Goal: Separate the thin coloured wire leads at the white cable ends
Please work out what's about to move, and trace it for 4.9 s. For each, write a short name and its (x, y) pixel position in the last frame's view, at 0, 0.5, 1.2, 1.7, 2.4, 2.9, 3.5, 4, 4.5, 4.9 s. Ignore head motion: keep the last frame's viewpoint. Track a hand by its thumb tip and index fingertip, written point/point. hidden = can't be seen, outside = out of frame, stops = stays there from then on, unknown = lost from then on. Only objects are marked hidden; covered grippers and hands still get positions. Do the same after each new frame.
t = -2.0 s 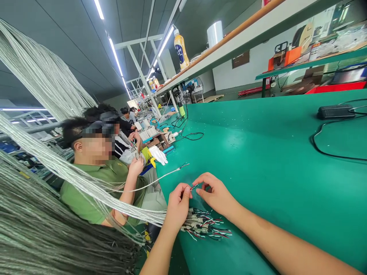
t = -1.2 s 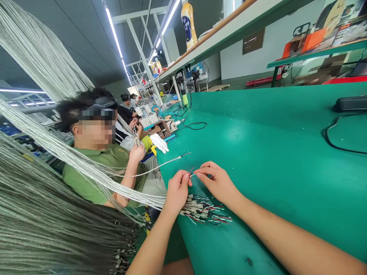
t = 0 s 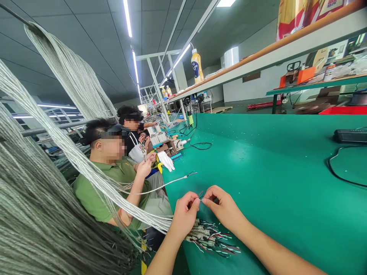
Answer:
white cable with coloured wire leads: (200, 199) (198, 198) (202, 202) (203, 204) (202, 202) (195, 194) (192, 194) (193, 193) (189, 199) (189, 197)
left hand: (200, 198)/(200, 205) (197, 196)/(198, 200) (201, 201)/(202, 205) (201, 204)/(203, 208) (201, 199)/(202, 209) (197, 196)/(198, 201) (193, 197)/(189, 203) (195, 197)/(191, 203) (194, 197)/(191, 203) (192, 197)/(187, 204)
right hand: (204, 198)/(206, 201) (204, 197)/(202, 201) (203, 197)/(208, 202) (205, 196)/(207, 201) (206, 195)/(207, 200) (211, 182)/(216, 186) (193, 191)/(200, 185) (192, 188)/(189, 193) (189, 190)/(195, 199) (187, 192)/(191, 209)

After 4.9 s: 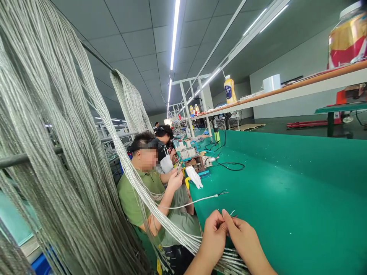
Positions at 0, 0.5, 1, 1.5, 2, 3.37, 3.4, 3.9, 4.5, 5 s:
white cable with coloured wire leads: (225, 219) (232, 223) (233, 224) (235, 220) (234, 225) (241, 229) (240, 229) (235, 222) (225, 215) (223, 211)
left hand: (230, 220)/(224, 227) (233, 224)/(236, 235) (234, 228)/(235, 237) (234, 221)/(235, 235) (231, 223)/(233, 236) (238, 228)/(242, 238) (238, 228)/(241, 238) (234, 222)/(237, 233) (226, 214)/(230, 225) (224, 213)/(229, 221)
right hand: (223, 214)/(227, 234) (227, 211)/(238, 233) (233, 214)/(238, 231) (231, 207)/(241, 226) (278, 201)/(281, 213) (250, 227)/(247, 233) (251, 228)/(247, 233) (242, 218)/(247, 226) (225, 208)/(230, 215) (225, 204)/(231, 217)

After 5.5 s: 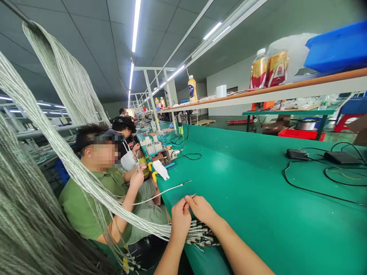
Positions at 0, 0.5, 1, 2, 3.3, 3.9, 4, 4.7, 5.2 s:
white cable with coloured wire leads: (188, 202) (192, 201) (195, 199) (195, 203) (196, 203) (195, 205) (195, 203) (192, 202) (192, 207)
left hand: (188, 202)/(193, 198) (192, 206)/(196, 210) (194, 204)/(196, 210) (194, 205)/(198, 210) (194, 204)/(197, 206) (195, 206)/(197, 212) stops
right hand: (186, 195)/(189, 208) (189, 191)/(196, 205) (203, 181)/(207, 196) (199, 201)/(198, 202) (199, 196)/(198, 200) (202, 184)/(207, 192) (197, 190)/(204, 198) (187, 197)/(197, 209) (209, 186)/(213, 196)

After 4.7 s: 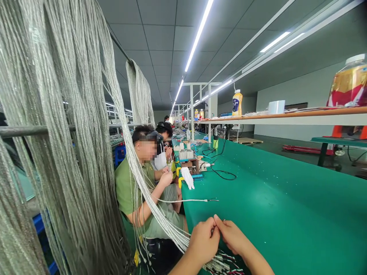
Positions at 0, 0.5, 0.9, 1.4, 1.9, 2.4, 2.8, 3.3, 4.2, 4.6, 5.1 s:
white cable with coloured wire leads: (216, 222) (215, 227) (223, 230) (221, 231) (221, 230) (219, 229) (219, 229) (219, 224) (214, 222) (218, 225) (225, 225)
left hand: (217, 228)/(218, 234) (217, 228)/(219, 236) (220, 230)/(222, 237) (221, 232)/(222, 238) (222, 231)/(223, 235) (221, 231)/(221, 238) (220, 231)/(221, 237) (219, 226)/(220, 226) (214, 228)/(214, 231) (217, 229)/(220, 236) (223, 227)/(227, 234)
right hand: (211, 214)/(221, 233) (241, 214)/(245, 228) (228, 213)/(230, 222) (221, 227)/(226, 235) (224, 229)/(226, 236) (222, 224)/(228, 235) (224, 229)/(226, 236) (225, 219)/(226, 225) (209, 214)/(214, 231) (214, 215)/(221, 231) (232, 212)/(238, 229)

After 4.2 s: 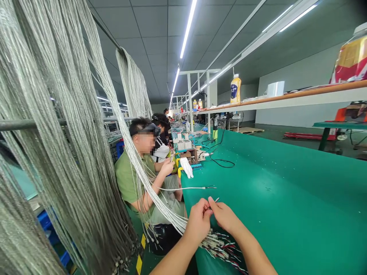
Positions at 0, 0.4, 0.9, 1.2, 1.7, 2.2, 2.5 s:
white cable with coloured wire leads: (210, 205) (214, 209) (221, 208) (218, 209) (217, 210) (219, 210) (213, 206)
left hand: (211, 211)/(210, 214) (213, 212)/(216, 218) (219, 210)/(222, 216) (214, 210)/(216, 216) (216, 213)/(218, 216) (217, 210)/(219, 217) (211, 206)/(213, 213)
right hand: (206, 199)/(211, 214) (211, 200)/(218, 214) (228, 196)/(233, 211) (241, 200)/(246, 213) (211, 198)/(220, 216) (224, 196)/(228, 213) (246, 202)/(246, 212)

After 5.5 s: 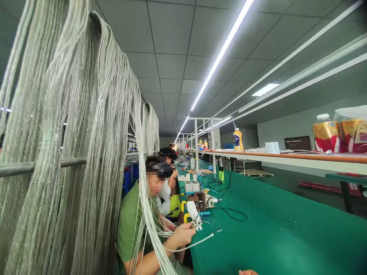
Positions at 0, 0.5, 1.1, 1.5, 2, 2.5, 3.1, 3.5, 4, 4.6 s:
left hand: (201, 221)/(200, 229) (192, 214)/(197, 228) outside outside outside outside outside outside outside outside

